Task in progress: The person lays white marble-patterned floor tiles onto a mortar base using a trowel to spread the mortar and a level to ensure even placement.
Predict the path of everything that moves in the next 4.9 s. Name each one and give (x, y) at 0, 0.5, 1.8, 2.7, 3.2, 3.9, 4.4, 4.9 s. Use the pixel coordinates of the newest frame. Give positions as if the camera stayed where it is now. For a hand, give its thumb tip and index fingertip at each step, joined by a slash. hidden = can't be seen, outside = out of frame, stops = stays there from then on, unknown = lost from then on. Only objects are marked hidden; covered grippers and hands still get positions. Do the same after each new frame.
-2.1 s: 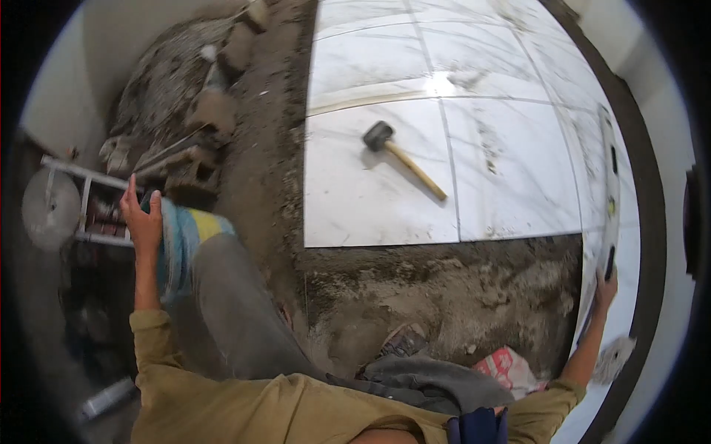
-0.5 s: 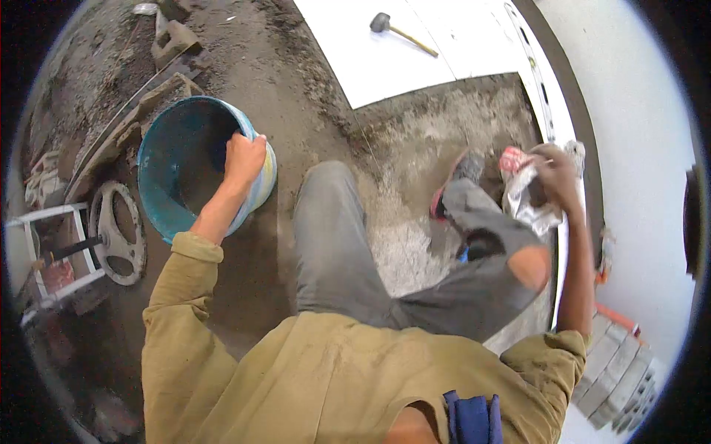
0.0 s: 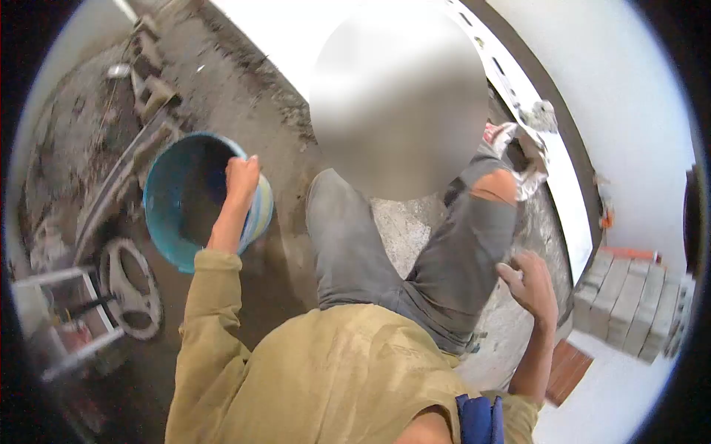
blue and yellow plastic bucket: (208, 202) (217, 205) (219, 198) (239, 197) (232, 194) (231, 193) (245, 193) (222, 193)
white sack with red print: (519, 159) (519, 159) (519, 159) (521, 145) (570, 193) (565, 262) stops
blue-handled trowel: hidden hidden (472, 200) (472, 200) (472, 200) (472, 200) (471, 198) (489, 186)
left hand: (251, 159)/(246, 174) (255, 157)/(247, 174) (244, 155)/(239, 166) (242, 164)/(220, 159) (228, 162)/(203, 158) (227, 164)/(207, 165) (249, 164)/(230, 168) (252, 171)/(242, 161)
right hand: (503, 268)/(512, 269) (459, 257)/(468, 264) (546, 117)/(543, 115) (549, 157)/(542, 161) (604, 221)/(602, 219) (552, 251)/(544, 255) (472, 210)/(477, 211) (484, 212)/(493, 203)

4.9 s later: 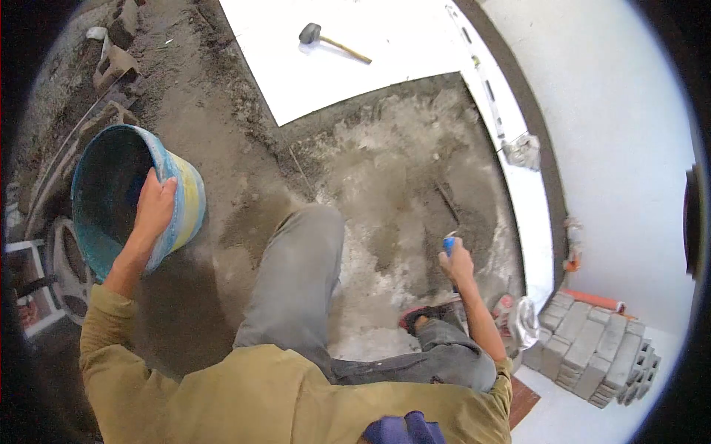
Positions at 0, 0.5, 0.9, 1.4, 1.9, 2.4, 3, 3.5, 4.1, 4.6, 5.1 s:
blue and yellow plastic bucket: (138, 200) (132, 199) (164, 180) (163, 182) (165, 180) (149, 180) (150, 179) (162, 182) (162, 180) (150, 181) (150, 180)
blue-handled trowel: (453, 225) (442, 152) (399, 120) (436, 109) (389, 110) (362, 137) (419, 128) (348, 137) (355, 131) (398, 126) (418, 149)
right hand: (442, 254)/(454, 244) (446, 169)/(458, 163) (407, 131)/(413, 130) (440, 119)/(448, 120) (399, 121)/(406, 118) (381, 148)/(383, 141) (430, 138)/(435, 132) (360, 150)/(366, 140) (365, 141)/(374, 140) (403, 134)/(410, 136) (408, 170)/(417, 170)

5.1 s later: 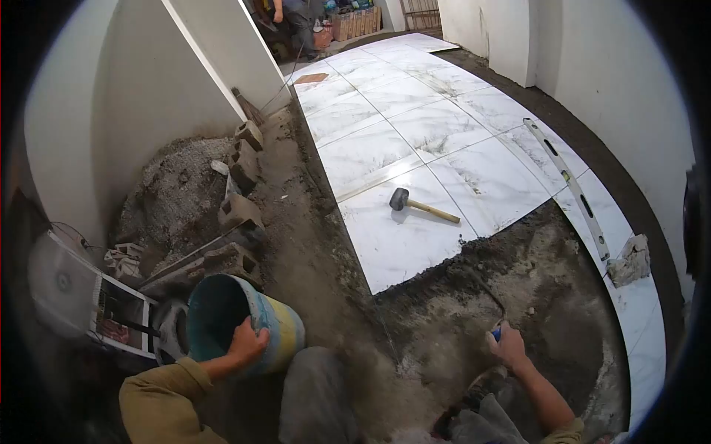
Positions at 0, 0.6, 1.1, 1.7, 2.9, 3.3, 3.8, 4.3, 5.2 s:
blue and yellow plastic bucket: (244, 325) (256, 324) stops
blue-handled trowel: (500, 313) (558, 265) (551, 220) (545, 228) (502, 254) (486, 266) (509, 325) (527, 329) (555, 217)
left hand: (266, 329)/(258, 317) (263, 328)/(254, 316) (262, 328)/(252, 317) (265, 329)/(253, 317) (264, 326)/(257, 315) (265, 328)/(257, 315) (263, 327)/(254, 314) (259, 326)/(248, 312) (256, 329)/(241, 319)
right hand: (484, 338)/(497, 336) (550, 276)/(551, 282) (548, 233)/(552, 237) (543, 240)/(544, 244) (501, 273)/(509, 274) (486, 288)/(494, 285) (509, 344)/(516, 339) (524, 350)/(526, 351) (553, 233)/(559, 225)

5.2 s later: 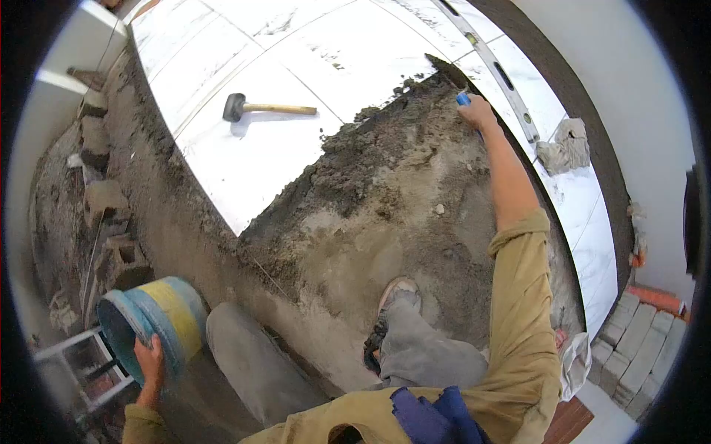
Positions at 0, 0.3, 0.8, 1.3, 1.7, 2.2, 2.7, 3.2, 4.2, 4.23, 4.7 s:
blue and yellow plastic bucket: (152, 331) (153, 334) (148, 339) (143, 345) (142, 344) (143, 342) (151, 337) (153, 338) (152, 326) stops
blue-handled trowel: (460, 89) (402, 126) (367, 157) (288, 231) (272, 236) (259, 235) (314, 184) (409, 138) (485, 107) (484, 103) (492, 87)
right hand: (459, 108)/(466, 98) (417, 153)/(413, 135) (376, 183)/(380, 166) (316, 254)/(302, 232) (305, 237)/(280, 225) (290, 234)/(267, 224) (350, 180)/(326, 172) (439, 156)/(429, 139) (487, 127)/(495, 122) (487, 122)/(495, 118) (495, 87)/(503, 92)

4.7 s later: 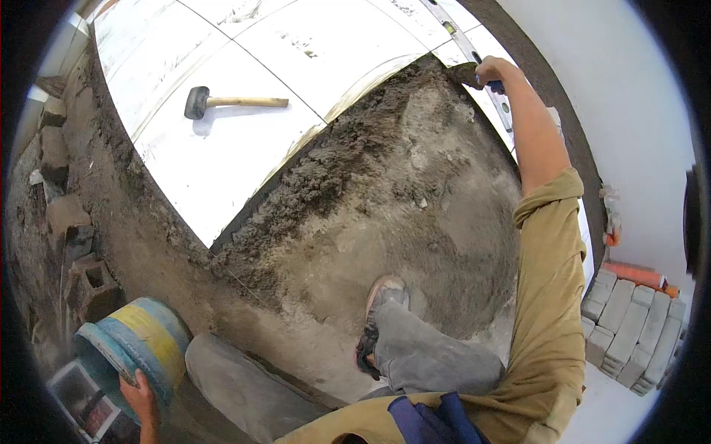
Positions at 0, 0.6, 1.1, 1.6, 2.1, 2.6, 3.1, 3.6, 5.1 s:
blue and yellow plastic bucket: (133, 353) (133, 353) (132, 360) (136, 374) (129, 378) (123, 386) (135, 380) (131, 376) (138, 368)
blue-handled trowel: (475, 77) (447, 48) (415, 70) (345, 127) (414, 203) (398, 215) (305, 183) (291, 196) (355, 163)
right hand: (480, 77)/(487, 82) (461, 51)/(460, 47) (436, 78)/(431, 70) (360, 135)/(359, 133) (431, 255)/(439, 234) (402, 252)/(413, 233) (328, 192)/(324, 183) (320, 199)/(313, 197) (381, 172)/(373, 165)

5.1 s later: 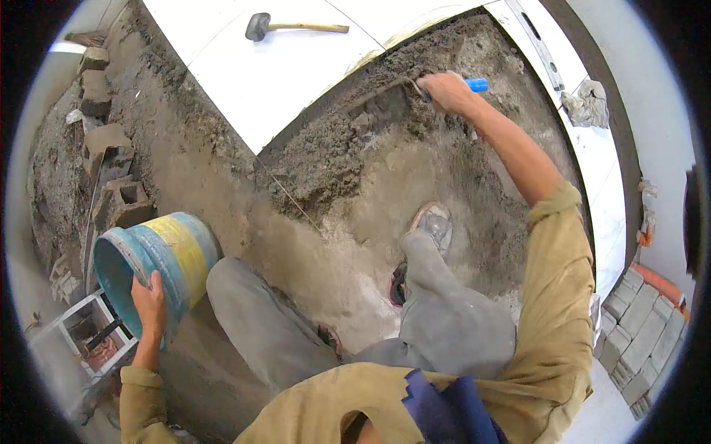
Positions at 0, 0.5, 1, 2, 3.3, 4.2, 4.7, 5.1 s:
blue-handled trowel: (411, 84) (488, 61) (505, 110) (408, 87) (467, 38) (483, 56) (486, 44) (488, 101)
right hand: (435, 95)/(428, 89) (498, 80)/(501, 75) (506, 126)/(512, 125) (393, 94)/(390, 103) (460, 42)/(455, 49) (474, 58)/(471, 66) (478, 50)/(483, 58) (502, 121)/(510, 114)

